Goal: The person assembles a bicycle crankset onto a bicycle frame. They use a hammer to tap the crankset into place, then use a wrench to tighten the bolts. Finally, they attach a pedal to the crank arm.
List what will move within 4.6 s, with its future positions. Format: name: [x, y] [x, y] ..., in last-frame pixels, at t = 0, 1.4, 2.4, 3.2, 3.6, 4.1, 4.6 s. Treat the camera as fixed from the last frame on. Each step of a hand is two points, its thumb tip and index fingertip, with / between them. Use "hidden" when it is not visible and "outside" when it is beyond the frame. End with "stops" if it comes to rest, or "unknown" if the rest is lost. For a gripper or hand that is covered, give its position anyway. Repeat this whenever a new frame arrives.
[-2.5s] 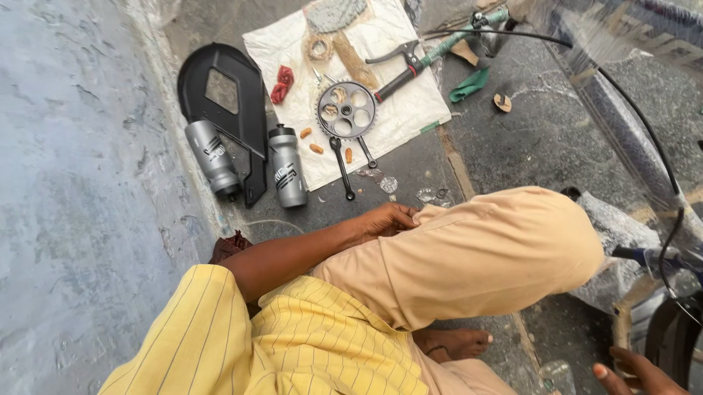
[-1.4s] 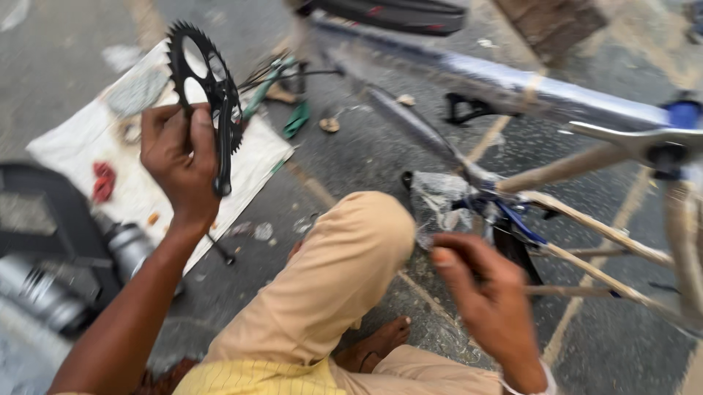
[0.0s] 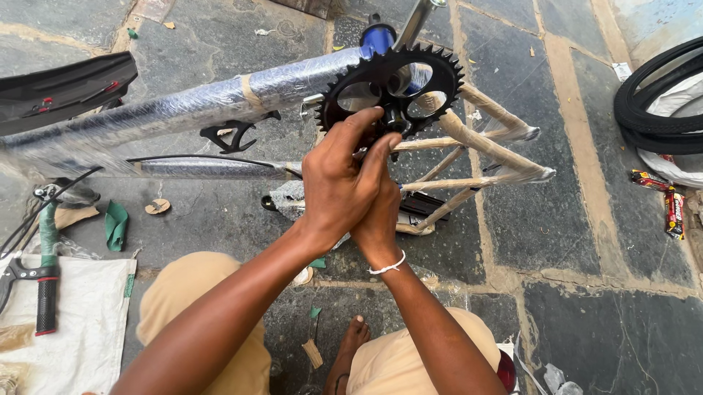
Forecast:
black crankset (chainring with crank arm): [390, 97] [389, 85] [388, 86] hidden hidden [382, 79] [387, 79]
metal-handled hammer: hidden hidden hidden [441, 380] [423, 378] [513, 238] [389, 185]
left hand: [392, 141]/[379, 115] [393, 117]/[395, 95] [382, 105]/[386, 85] unknown
right hand: [342, 172]/[362, 153] [441, 161]/[464, 111] [438, 159]/[461, 110] [500, 302]/[508, 293] [397, 384]/[412, 393] [474, 258]/[481, 264] [390, 204]/[404, 219]

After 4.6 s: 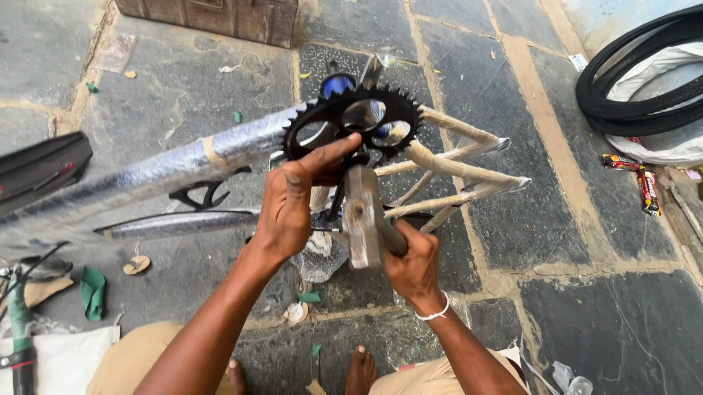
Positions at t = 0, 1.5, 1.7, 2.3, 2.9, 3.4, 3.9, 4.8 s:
metal-handled hammer: [371, 222] [366, 260] [370, 219] [359, 240] [322, 304] [304, 297] hidden hidden
left hand: [292, 172]/[350, 138] [301, 171]/[351, 139] [303, 170]/[353, 137] [329, 154]/[354, 133] [363, 151]/[366, 131] [325, 166]/[316, 154] outside outside
right hand: [376, 237]/[391, 249] [356, 261]/[359, 261] [363, 245]/[363, 254] [359, 254]/[365, 257] [355, 299]/[351, 294] [306, 306]/[321, 297] [314, 306]/[314, 294] [354, 282]/[353, 261]

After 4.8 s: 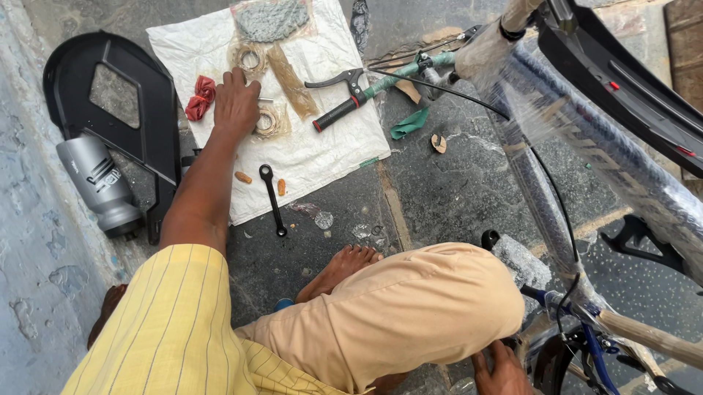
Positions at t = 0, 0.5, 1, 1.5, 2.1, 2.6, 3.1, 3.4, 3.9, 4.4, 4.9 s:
metal-handled hammer: hidden [437, 309] [437, 309] [437, 309] [437, 309] [437, 309] [420, 275] [523, 360] outside outside outside
silver cotter pin: hidden [681, 323] outside outside outside outside outside outside hidden hidden hidden
left hand: [247, 99]/[252, 92] [596, 271]/[589, 263] outside outside/[695, 384] [685, 389]/outside [689, 375]/[696, 367] outside outside outside outside outside
right hand: [477, 348]/[492, 338] [666, 361]/[689, 334] outside outside outside [645, 388]/[636, 381] [398, 277]/[412, 281] [476, 348]/[458, 346] outside outside outside

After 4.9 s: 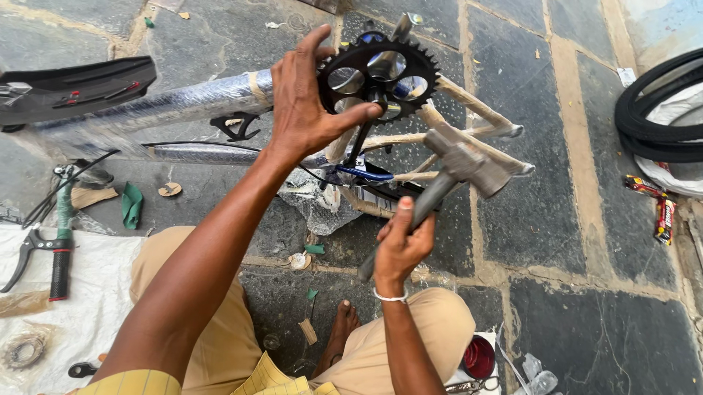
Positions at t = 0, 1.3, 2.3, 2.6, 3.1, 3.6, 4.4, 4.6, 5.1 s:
black crankset (chainring with crank arm): [379, 82] [375, 81] [371, 80] [367, 80] [365, 77] [367, 83] [354, 68] [359, 74] [355, 74]
metal-handled hammer: [439, 190] [423, 181] [404, 177] [416, 204] [422, 162] [519, 184] [411, 156] [524, 191] [420, 148]
left hand: [374, 115]/[323, 29] [374, 115]/[317, 27] [372, 108]/[308, 18] [334, 142]/[312, 124] [378, 149]/[372, 157] [388, 149]/[382, 151] [381, 143]/[373, 150] [382, 147]/[374, 152] [390, 148]/[381, 148]
right hand: [407, 206]/[400, 213] [404, 176]/[395, 199] [398, 175]/[391, 195] [401, 211]/[403, 227] [406, 177]/[406, 194] [513, 176]/[486, 187] [399, 173]/[393, 189] [510, 219]/[495, 223] [409, 175]/[398, 185]

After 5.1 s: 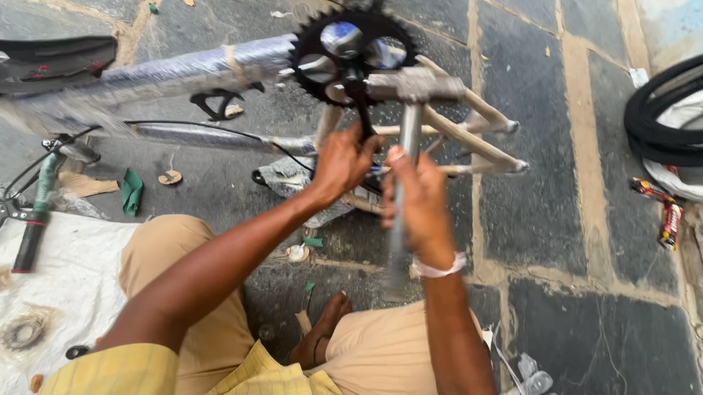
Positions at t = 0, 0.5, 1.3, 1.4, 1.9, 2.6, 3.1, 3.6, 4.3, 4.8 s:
black crankset (chainring with crank arm): [353, 60] [349, 69] [346, 52] [345, 68] [384, 72] [350, 55] stops
metal-handled hammer: [410, 132] [573, 267] [355, 261] [344, 265] [316, 258] [311, 254] stops
left hand: [386, 137]/[377, 138] [377, 141]/[373, 143] [272, 116]/[263, 118] [347, 137]/[348, 138] outside [292, 263]/[292, 248] [261, 244]/[264, 229] [270, 254]/[269, 233] [9, 333]/outside [2, 359]/outside
right hand: [401, 162]/[390, 173] [649, 247]/[624, 235] [355, 242]/[354, 247] [336, 252]/[334, 254] [306, 257]/[310, 264] [383, 357]/[392, 346] [380, 207]/[423, 164] [334, 149]/[335, 137] [392, 290]/[399, 280] [392, 289]/[402, 280]

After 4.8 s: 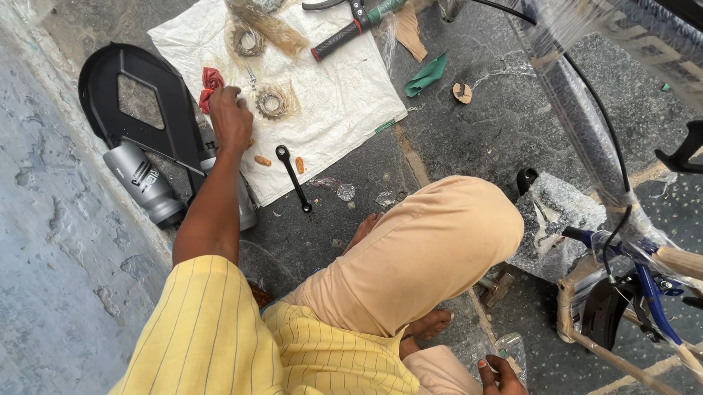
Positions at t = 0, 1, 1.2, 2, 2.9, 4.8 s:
small metal nut: hidden [524, 151] outside hidden hidden hidden
left hand: [240, 100]/[238, 91] [515, 157]/[508, 150] outside outside outside outside
right hand: [480, 357]/[491, 356] [506, 338]/[519, 327] [492, 325]/[505, 314] [487, 345]/[498, 334] [488, 345]/[504, 332] [482, 337]/[498, 327]

